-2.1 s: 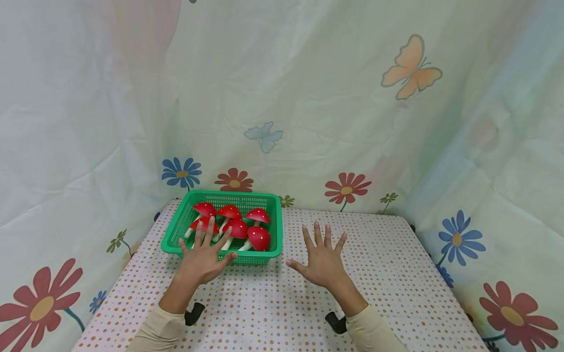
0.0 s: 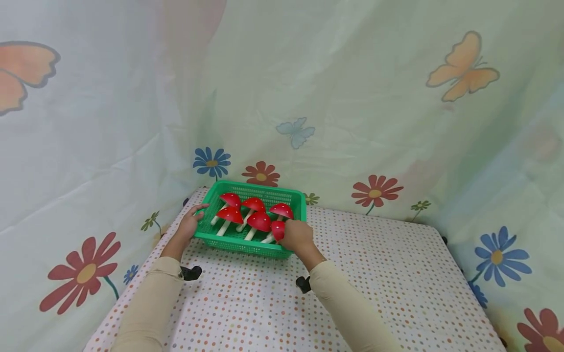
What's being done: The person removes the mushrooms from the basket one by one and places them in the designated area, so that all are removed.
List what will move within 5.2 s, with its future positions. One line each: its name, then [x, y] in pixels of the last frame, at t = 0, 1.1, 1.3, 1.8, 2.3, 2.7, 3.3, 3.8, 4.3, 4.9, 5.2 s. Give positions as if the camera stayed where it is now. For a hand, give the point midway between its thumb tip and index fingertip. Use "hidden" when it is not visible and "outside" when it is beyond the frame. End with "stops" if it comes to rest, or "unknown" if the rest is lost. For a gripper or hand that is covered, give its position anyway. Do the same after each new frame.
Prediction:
red toy mushroom with white stem: [277, 232] [281, 223] [281, 223] [280, 221] [276, 223] [276, 228] [276, 221] [276, 220] [277, 220] [283, 215] [288, 211]
right hand: [295, 238] [303, 231] [304, 232] [304, 223] [293, 229] [295, 236] [294, 222] [295, 222] [298, 222] [307, 212] [312, 207]

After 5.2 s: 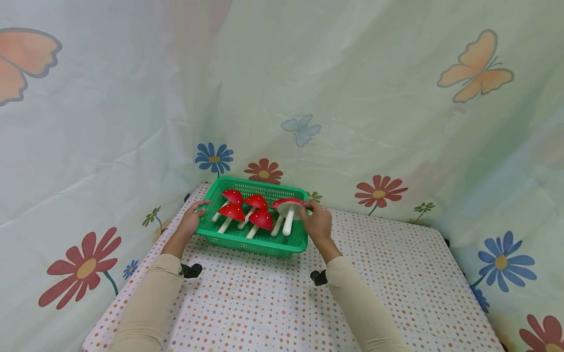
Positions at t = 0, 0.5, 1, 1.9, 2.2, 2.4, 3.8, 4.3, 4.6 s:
red toy mushroom with white stem: [291, 210] [309, 203] [327, 210] [325, 226] [325, 229] [332, 232] stops
right hand: [316, 206] [334, 203] [348, 207] [342, 228] [344, 232] [347, 222] [278, 224] stops

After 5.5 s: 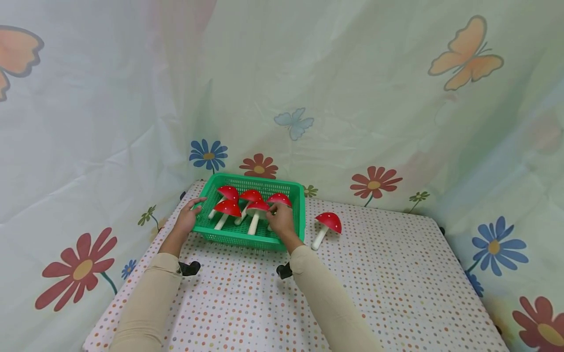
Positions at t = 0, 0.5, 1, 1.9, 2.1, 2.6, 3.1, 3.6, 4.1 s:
red toy mushroom with white stem: [257, 211] [259, 205] [264, 205] [329, 194] [345, 201] [358, 221] [357, 227] stops
right hand: [280, 212] [284, 206] [288, 203] [353, 196] [369, 203] [378, 223] [376, 233] [374, 237] [316, 224]

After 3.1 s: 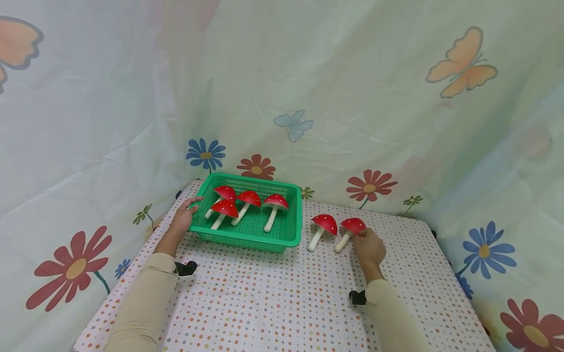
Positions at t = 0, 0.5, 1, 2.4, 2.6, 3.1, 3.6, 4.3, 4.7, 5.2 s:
orange-red toy mushroom with white stem: [224, 211] [224, 211] [224, 211] [224, 211] [224, 211] [224, 211] [225, 210] [225, 209] [227, 207] [247, 195]
right hand: [371, 235] [369, 239] [313, 226] [241, 208] [241, 210] [240, 211] [241, 211] [245, 209] [249, 204] [270, 195]

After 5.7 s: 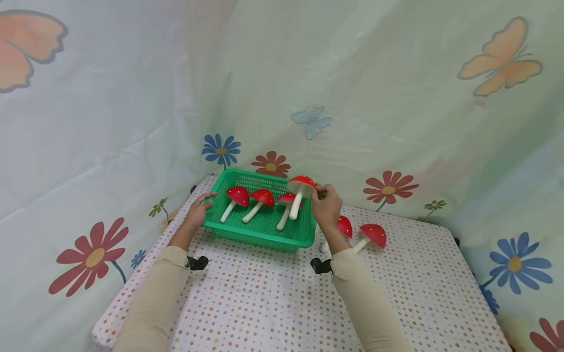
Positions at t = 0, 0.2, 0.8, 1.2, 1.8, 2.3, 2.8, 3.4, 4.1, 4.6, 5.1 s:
orange-red toy mushroom with white stem: [300, 189] [322, 191] [384, 204] [414, 230] [405, 245] [403, 249] stops
right hand: [327, 189] [348, 192] [416, 207] [443, 235] [432, 251] [427, 256] [408, 239] [324, 206] [305, 199] [303, 201] [301, 204]

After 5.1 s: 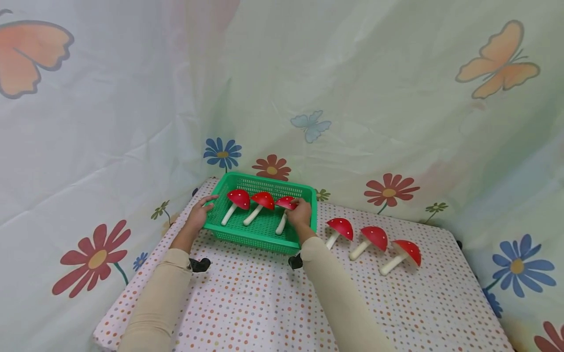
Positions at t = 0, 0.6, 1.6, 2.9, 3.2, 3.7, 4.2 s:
red toy mushroom with white stem: [287, 206] [287, 206] [285, 205] [315, 203] [324, 209] [336, 231] [334, 248]
right hand: [302, 206] [300, 206] [304, 202] [342, 206] [353, 215] [365, 239] [363, 255]

